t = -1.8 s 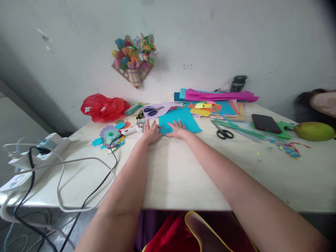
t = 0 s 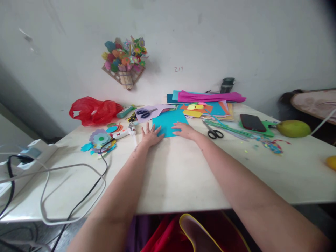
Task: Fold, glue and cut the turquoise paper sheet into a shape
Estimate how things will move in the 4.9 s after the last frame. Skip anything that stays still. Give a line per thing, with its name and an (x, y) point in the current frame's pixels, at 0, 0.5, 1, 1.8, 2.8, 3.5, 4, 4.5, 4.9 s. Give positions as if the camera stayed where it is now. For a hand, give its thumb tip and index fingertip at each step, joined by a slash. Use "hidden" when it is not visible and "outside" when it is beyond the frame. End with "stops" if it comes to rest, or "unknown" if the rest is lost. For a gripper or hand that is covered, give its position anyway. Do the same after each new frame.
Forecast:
left hand: (165, 135)/(161, 127) (158, 136)/(153, 126) (163, 130)/(163, 128) (164, 135)/(164, 135) (166, 134)/(166, 133) (168, 135)/(168, 135) stops
right hand: (173, 133)/(172, 129) (174, 135)/(171, 129) (172, 135)/(170, 128) (181, 135)/(178, 135) (179, 133)/(179, 135) (181, 133)/(179, 135) (180, 133)/(177, 135) (176, 133)/(175, 134) (176, 134)/(176, 135)

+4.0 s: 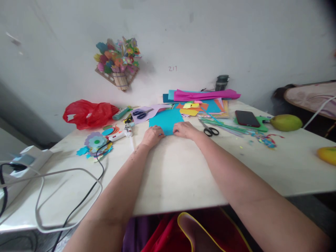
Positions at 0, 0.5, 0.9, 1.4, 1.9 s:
right hand: (176, 132)/(174, 134) (172, 133)/(172, 134) (172, 134)/(172, 134) (169, 134)/(171, 135) (169, 134)/(172, 136)

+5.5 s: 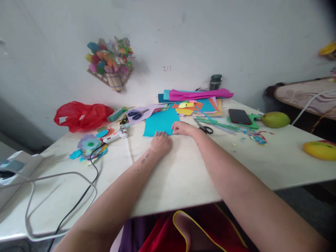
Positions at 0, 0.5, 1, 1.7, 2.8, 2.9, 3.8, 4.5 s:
left hand: (170, 139)/(168, 137) (172, 139)/(171, 134) (171, 139)/(172, 135) (174, 140)/(173, 133) (175, 140)/(175, 133) (175, 140)/(174, 133) (182, 140)/(178, 133) (182, 140)/(178, 133)

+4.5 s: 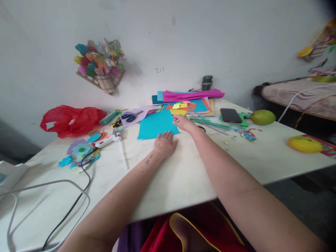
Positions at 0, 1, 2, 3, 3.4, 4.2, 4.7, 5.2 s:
left hand: (176, 141)/(173, 134) (152, 140)/(151, 138) (152, 140)/(149, 141) (151, 140)/(149, 141) (150, 140)/(148, 142) (148, 140)/(147, 142) (149, 141)/(145, 136) unknown
right hand: (173, 123)/(170, 119) (168, 127)/(169, 128) (158, 137)/(161, 137) (158, 137)/(159, 137) (156, 138)/(156, 137) stops

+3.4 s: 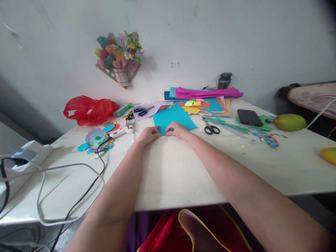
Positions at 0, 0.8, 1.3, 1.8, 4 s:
right hand: (166, 134)/(166, 133) (163, 134)/(166, 135) (163, 135)/(164, 133) (165, 135)/(166, 135) (169, 135)/(173, 136)

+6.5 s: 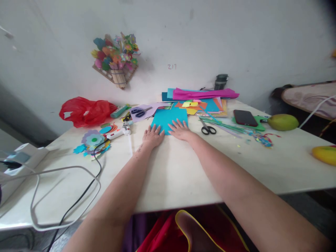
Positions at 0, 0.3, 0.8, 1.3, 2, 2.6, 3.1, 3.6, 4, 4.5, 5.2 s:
left hand: (165, 132)/(160, 126) (163, 131)/(158, 126) (163, 131)/(158, 126) (171, 132)/(168, 123) (163, 131)/(160, 126) (151, 132)/(148, 126) (150, 131)/(147, 124) (158, 132)/(158, 132) (162, 135)/(162, 134) stops
right hand: (168, 131)/(168, 124) (170, 132)/(171, 124) (177, 127)/(179, 126) (175, 134)/(178, 120) (175, 133)/(178, 120) (182, 133)/(181, 123) (170, 133)/(167, 131) (168, 133)/(168, 135) stops

